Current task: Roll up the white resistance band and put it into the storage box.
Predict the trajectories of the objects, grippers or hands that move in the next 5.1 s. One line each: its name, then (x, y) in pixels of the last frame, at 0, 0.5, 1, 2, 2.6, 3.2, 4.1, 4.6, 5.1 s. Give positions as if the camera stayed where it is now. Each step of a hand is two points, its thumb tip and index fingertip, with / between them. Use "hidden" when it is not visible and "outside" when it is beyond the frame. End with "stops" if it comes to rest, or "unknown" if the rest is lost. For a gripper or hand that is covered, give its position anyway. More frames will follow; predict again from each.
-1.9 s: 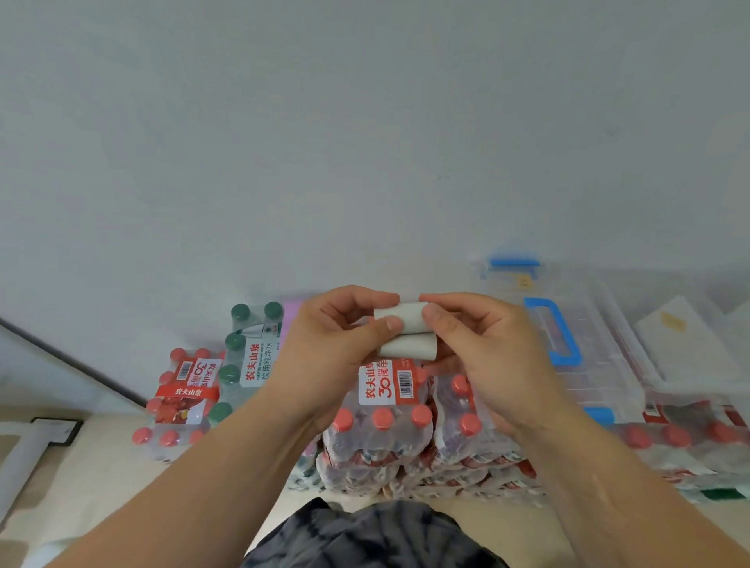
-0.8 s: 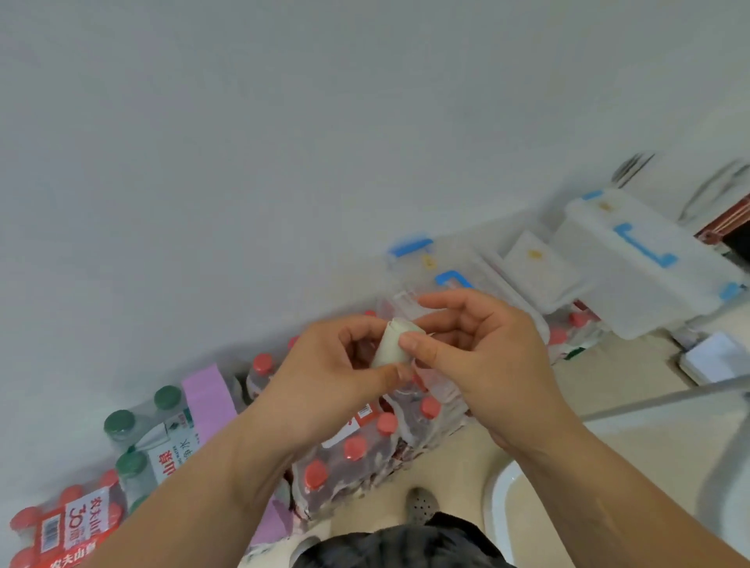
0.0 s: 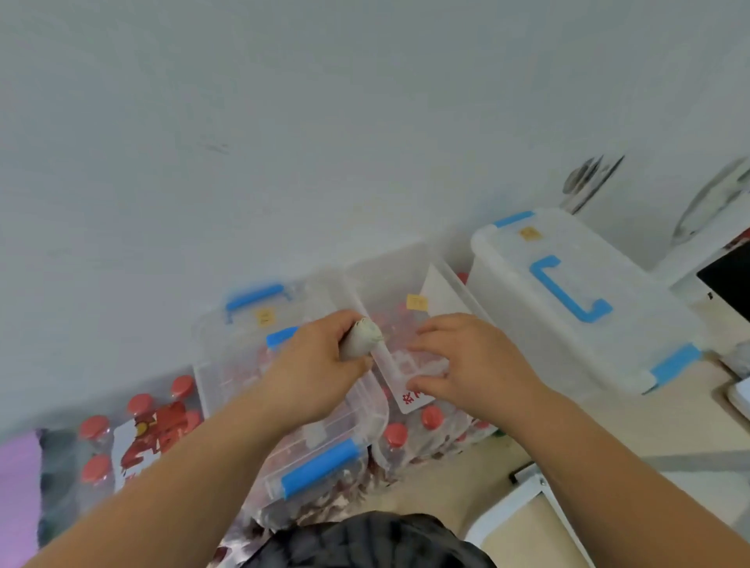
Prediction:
white resistance band: (360, 338) (375, 343) (372, 348) (363, 350) (358, 348) (361, 353) (370, 358) (368, 358) (363, 357)
clear lid with yellow sticker: (416, 309) (416, 311) (416, 312) (419, 310) (418, 312) (428, 314) stops
left hand: (365, 357)/(374, 337) (363, 353)/(367, 346) (385, 368)/(387, 350) (378, 372)/(385, 358) (375, 373)/(384, 355) (373, 378)/(385, 359) (379, 383)/(388, 367) (376, 383)/(388, 364) (373, 384)/(384, 368)
right hand: (408, 384)/(403, 346) (404, 377)/(406, 362) (406, 378)/(415, 357) (419, 374)/(407, 353) (396, 371)/(393, 334) (420, 359)/(419, 344) (400, 376)/(393, 333) (400, 375)/(393, 329) (408, 376)/(381, 304)

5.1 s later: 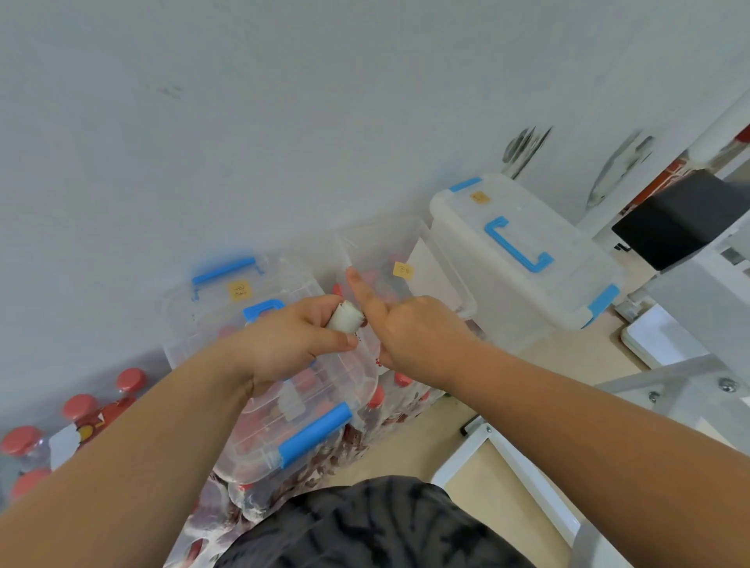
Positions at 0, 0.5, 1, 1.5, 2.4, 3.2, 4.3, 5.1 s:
white resistance band: (345, 319) (345, 318) (373, 309) (372, 316) (442, 270) (371, 258) (333, 286) (336, 283)
clear lid with yellow sticker: (403, 276) (403, 267) (414, 252) (424, 200) (503, 237) stops
left hand: (359, 342)/(364, 328) (357, 341)/(366, 319) (380, 331)/(385, 317) (381, 338)/(374, 326) (452, 286)/(440, 258) (372, 270)/(355, 252) (349, 286)/(334, 265) (349, 286)/(333, 263)
right hand: (385, 336)/(355, 268) (402, 312)/(380, 293) (431, 286)/(417, 263) (475, 205)/(465, 202) (554, 248)/(567, 239) (366, 251)/(372, 261) (337, 287)/(330, 293) (346, 281)/(353, 280)

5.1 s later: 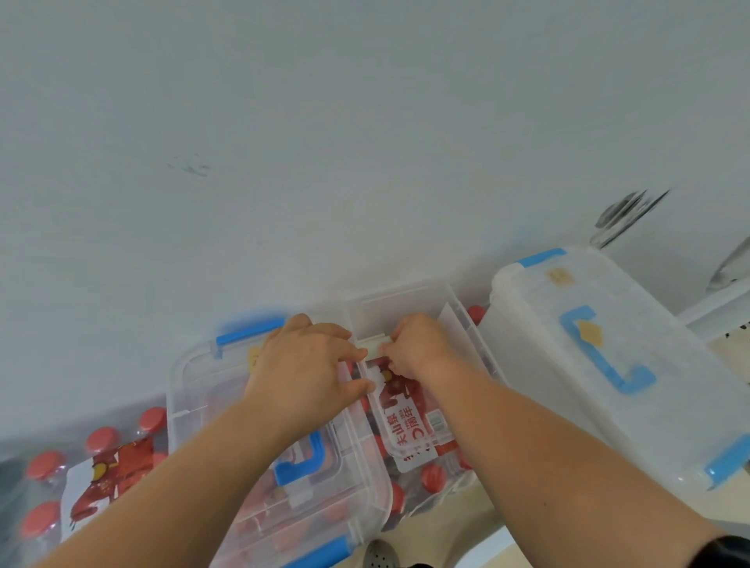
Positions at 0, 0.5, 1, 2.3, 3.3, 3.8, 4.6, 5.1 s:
left hand: (380, 373)/(368, 337) (382, 372)/(372, 334) (381, 374)/(369, 336) (381, 383)/(374, 335) (380, 383)/(371, 335) (388, 376)/(375, 331) (517, 361)/(515, 318) (547, 373)/(552, 315)
right hand: (385, 347)/(393, 346) (381, 345)/(386, 351) (392, 353)/(387, 356) (378, 340)/(376, 339) (370, 366)/(368, 359) (387, 361)/(382, 362) (561, 329)/(594, 297) (589, 395)/(610, 403)

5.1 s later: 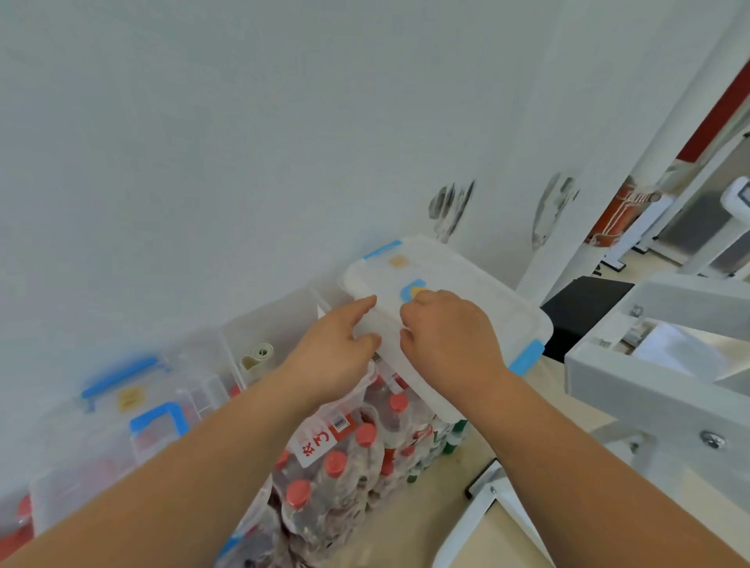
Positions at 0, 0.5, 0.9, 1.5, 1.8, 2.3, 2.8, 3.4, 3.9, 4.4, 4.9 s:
clear lid with yellow sticker: (417, 293) (332, 229) (293, 326) (295, 346) (297, 346) (311, 354) (308, 353) (311, 343) (310, 343) (313, 361) (309, 359)
left hand: (373, 333)/(374, 288) (270, 308)/(243, 259) (252, 364)/(233, 317) (273, 388)/(255, 343) (272, 383)/(253, 343) (271, 374)/(251, 332) (279, 421)/(284, 330) (279, 369)/(260, 313) (287, 365)/(268, 326) (274, 415)/(267, 353) (284, 414)/(263, 347)
right hand: (417, 343)/(423, 343) (359, 220)/(374, 229) (344, 296)/(340, 300) (296, 350)/(323, 313) (296, 352)/(324, 312) (287, 374)/(322, 318) (301, 466)/(286, 364) (293, 413)/(320, 351) (282, 413)/(307, 343) (294, 456)/(294, 399) (276, 416)/(312, 347)

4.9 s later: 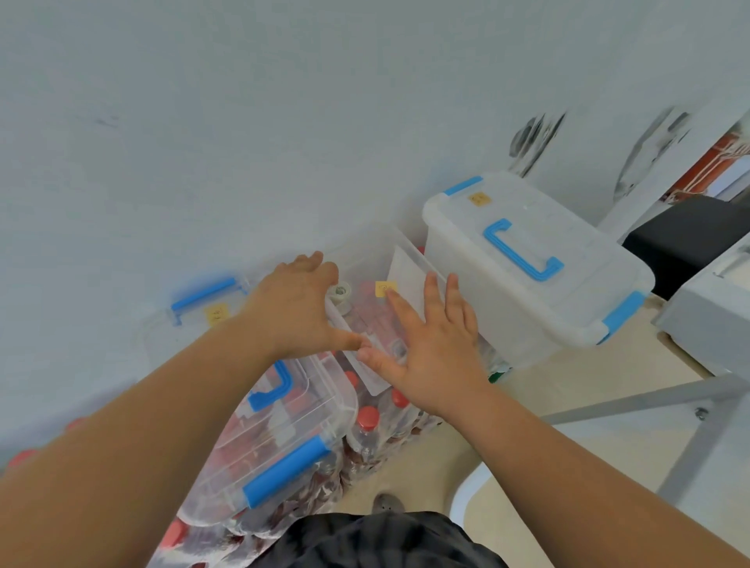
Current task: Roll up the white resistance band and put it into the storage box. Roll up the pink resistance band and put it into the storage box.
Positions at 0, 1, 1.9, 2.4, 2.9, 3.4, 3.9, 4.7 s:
clear lid with yellow sticker: (386, 294) (371, 288) stops
left hand: (368, 343)/(341, 277) (198, 309)/(186, 289) outside outside outside outside outside unknown
right hand: (363, 344)/(392, 280) (209, 335)/(228, 277) outside outside outside outside outside unknown

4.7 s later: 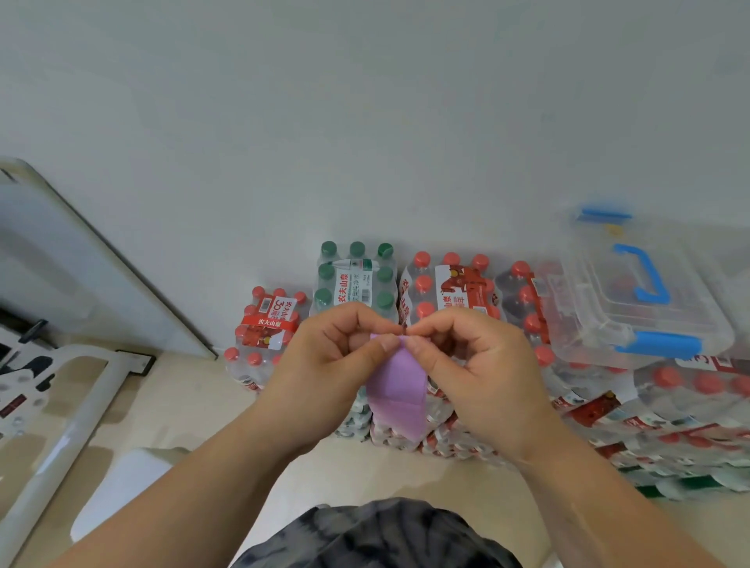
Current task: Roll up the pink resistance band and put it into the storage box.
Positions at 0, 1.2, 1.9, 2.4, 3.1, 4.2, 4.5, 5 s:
pink resistance band: (398, 385) (370, 360) (270, 298) (202, 267) (143, 261) (142, 276) (156, 270) (161, 266)
left hand: (392, 337)/(402, 341) (360, 324)/(368, 315) (296, 289)/(299, 273) (247, 266)/(243, 253) (206, 254)/(201, 247) (206, 260)/(203, 251) (214, 265)/(212, 251) (218, 258)/(213, 247)
right hand: (410, 342)/(406, 337) (373, 324)/(366, 319) (310, 279)/(302, 275) (257, 263)/(247, 253) (217, 260)/(202, 246) (214, 260)/(206, 249) (226, 259)/(215, 246) (231, 254)/(223, 243)

